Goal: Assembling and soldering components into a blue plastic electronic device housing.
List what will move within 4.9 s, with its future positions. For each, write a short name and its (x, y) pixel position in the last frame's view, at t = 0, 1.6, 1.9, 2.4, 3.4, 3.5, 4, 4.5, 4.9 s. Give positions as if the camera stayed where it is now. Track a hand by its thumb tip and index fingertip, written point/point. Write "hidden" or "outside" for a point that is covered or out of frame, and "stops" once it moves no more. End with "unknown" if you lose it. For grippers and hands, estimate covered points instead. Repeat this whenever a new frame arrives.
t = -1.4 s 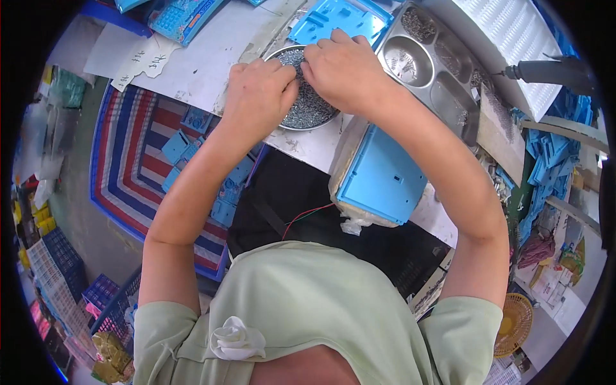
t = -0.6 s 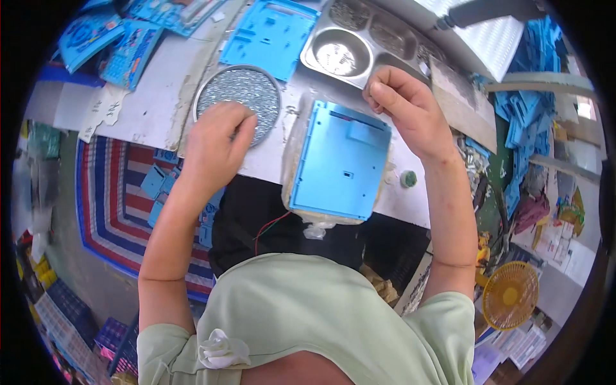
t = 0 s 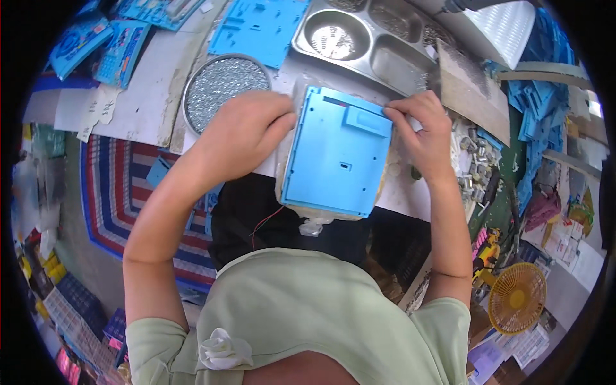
gray electric screwdriver: (472, 4) hidden hidden (442, 15) (505, 260) (506, 253) (467, 273) (471, 255) (434, 265)
left hand: (288, 118)/(282, 117) (352, 194)/(364, 187) (272, 116)/(270, 102) (216, 80)/(209, 78) (337, 203)/(335, 195) (335, 208)/(338, 198) (327, 158)/(328, 151) (332, 172)/(333, 164) (332, 177)/(332, 170)
right hand: (390, 111)/(392, 106) (392, 166)/(399, 147) (479, 102)/(492, 84) outside (489, 287)/(506, 229) (481, 270)/(494, 212) (411, 264)/(434, 237) (412, 253)/(427, 231) (367, 242)/(393, 224)

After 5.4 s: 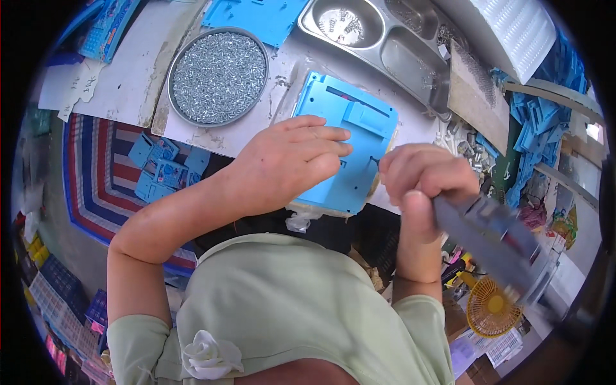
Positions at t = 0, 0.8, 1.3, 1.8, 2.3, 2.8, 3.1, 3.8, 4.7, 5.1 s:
gray electric screwdriver: (476, 236) (510, 115) (520, 145) (523, 137) (526, 223) (500, 238) (501, 73) (444, 34) (427, 173) (387, 208)
left hand: (323, 171)/(323, 166) (321, 173)/(324, 166) (327, 171)/(337, 157) (330, 169)/(336, 156) (322, 166)/(327, 156) (312, 171)/(318, 160) (225, 78)/(224, 67) (250, 103)/(245, 100) (279, 141)/(278, 133) (225, 81)/(219, 75)
right hand: (406, 200)/(432, 189) (442, 89)/(445, 84) (455, 106)/(454, 87) (463, 108)/(458, 96) (536, 251)/(557, 199) (481, 269)/(482, 209) (440, 29)/(444, 6) (355, 15)/(367, 22) (346, 207)/(360, 97) (275, 195)/(303, 146)

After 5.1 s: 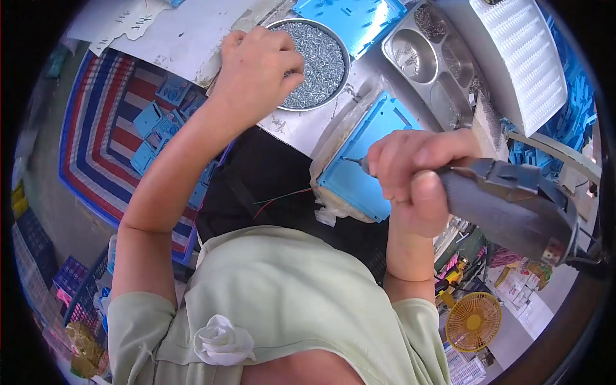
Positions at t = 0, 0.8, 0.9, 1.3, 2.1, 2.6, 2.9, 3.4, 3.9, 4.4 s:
gray electric screwdriver: (486, 200) (487, 249) (484, 257) (430, 304) (518, 248) (517, 251) (515, 241) (511, 273) (525, 263) (516, 241)
left hand: (300, 71)/(296, 64) (332, 169)/(336, 164) (331, 169)/(336, 166) (301, 135)/(319, 113) (375, 170)/(398, 162) (374, 167)/(396, 160) (376, 168)/(397, 162) (374, 163)/(398, 160) (395, 140)/(413, 125) (395, 143)/(405, 123)
right hand: (421, 181)/(427, 154) (474, 253)/(469, 208) (467, 254)/(462, 206) (403, 258)/(410, 213) (484, 210)/(494, 197) (487, 213)/(492, 200) (479, 197)/(481, 185) (446, 235)/(448, 222) (509, 238)/(519, 214) (481, 189)/(488, 178)

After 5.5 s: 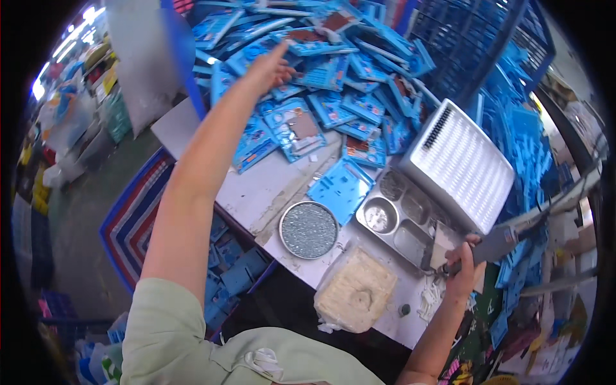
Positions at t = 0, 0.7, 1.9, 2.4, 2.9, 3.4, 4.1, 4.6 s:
gray electric screwdriver: (484, 250) (481, 185) stops
open blue housing with circuit board: (316, 41) (373, 259) (361, 287) (364, 286) (361, 287) stops
left hand: (286, 42)/(286, 63) (334, 272)/(339, 277) (329, 318)/(340, 308) (353, 311)/(358, 299) (327, 327)/(342, 326) (344, 289)/(351, 291) (347, 295)/(358, 287) (351, 296)/(356, 289)
right hand: (465, 244)/(469, 236) (412, 281)/(390, 257) (374, 315)/(376, 288) (371, 311)/(375, 303) (360, 325)/(367, 309) (358, 308)/(366, 305) (358, 305)/(364, 303) (354, 303)/(362, 303)

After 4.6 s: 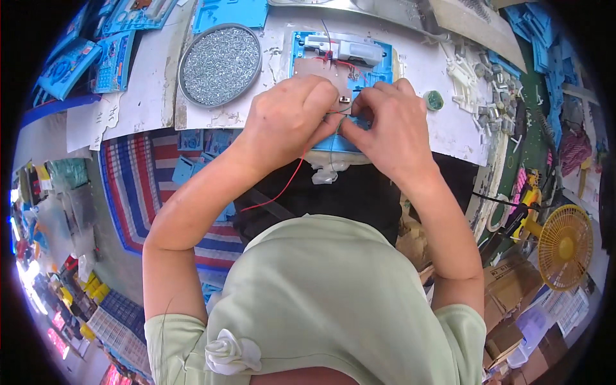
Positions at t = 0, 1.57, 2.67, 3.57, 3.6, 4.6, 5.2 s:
open blue housing with circuit board: (341, 91) (353, 84) (343, 91) (353, 101) (348, 101) (342, 97) (334, 100)
left hand: (335, 114)/(331, 100) (343, 110)/(343, 92) (312, 149)/(315, 141) (304, 164)/(306, 153) (304, 164)/(305, 154) (296, 165)/(301, 148) (291, 170)/(297, 148)
right hand: (349, 121)/(361, 115) (373, 108)/(386, 104) (357, 137)/(348, 119) unknown

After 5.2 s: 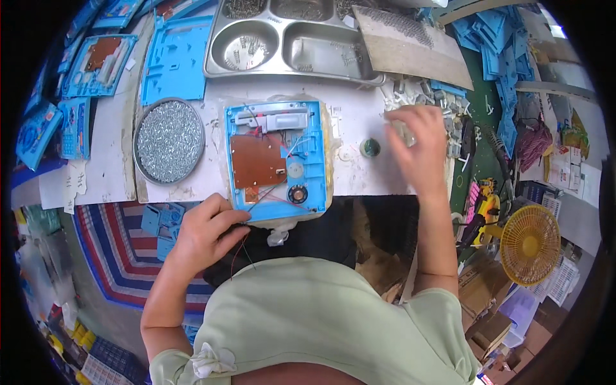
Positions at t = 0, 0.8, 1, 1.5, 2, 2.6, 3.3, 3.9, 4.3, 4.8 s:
small white plastic latch: (404, 133) (415, 142) (374, 188) (322, 220) (355, 187) (309, 170) (310, 173) (301, 169) stops
small metal spring: hidden hidden (324, 179) (301, 219) (328, 184) (289, 170) (291, 175) (285, 171) hidden hidden
left hand: (244, 232)/(246, 215) (333, 37)/(337, 30) (303, 181)/(317, 169) (292, 220)/(302, 219) (297, 146)/(286, 146) (279, 172)/(279, 162) (275, 182)/(282, 172) (274, 178)/(278, 172) (282, 193)/(288, 181) (274, 196)/(286, 185)
right hand: (389, 129)/(392, 117) (411, 150)/(425, 135) (363, 203)/(383, 178) (329, 225)/(329, 211) (354, 201)/(362, 180) (323, 178)/(320, 164) (320, 182)/(319, 163) (314, 176)/(314, 164) (315, 176)/(317, 167) (425, 111)/(432, 99)

